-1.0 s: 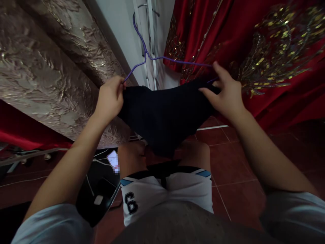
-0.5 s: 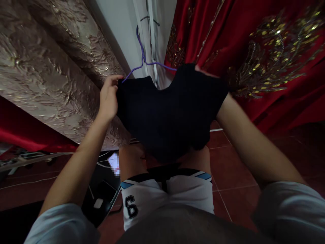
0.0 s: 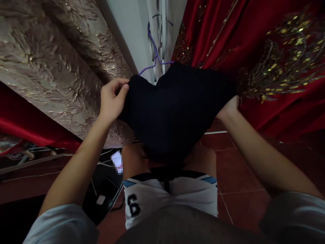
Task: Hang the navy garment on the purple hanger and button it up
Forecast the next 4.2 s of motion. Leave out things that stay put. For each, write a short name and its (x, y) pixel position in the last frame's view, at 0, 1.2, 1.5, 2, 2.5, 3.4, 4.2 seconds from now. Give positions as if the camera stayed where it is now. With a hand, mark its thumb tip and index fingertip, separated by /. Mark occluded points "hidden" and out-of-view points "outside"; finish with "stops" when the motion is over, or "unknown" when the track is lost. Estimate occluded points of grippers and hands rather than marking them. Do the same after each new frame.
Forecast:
navy garment: (170, 108) (153, 114) (160, 106) (165, 109) (170, 104) (168, 100) (164, 102)
purple hanger: (157, 64) (178, 74) (165, 53) (169, 66) stops
right hand: (229, 73)/(208, 90) (183, 103)/(199, 83) (187, 88)/(199, 58) (175, 118)/(189, 104) (170, 140)/(173, 150) (175, 140)/(177, 142) (175, 84)/(173, 95)

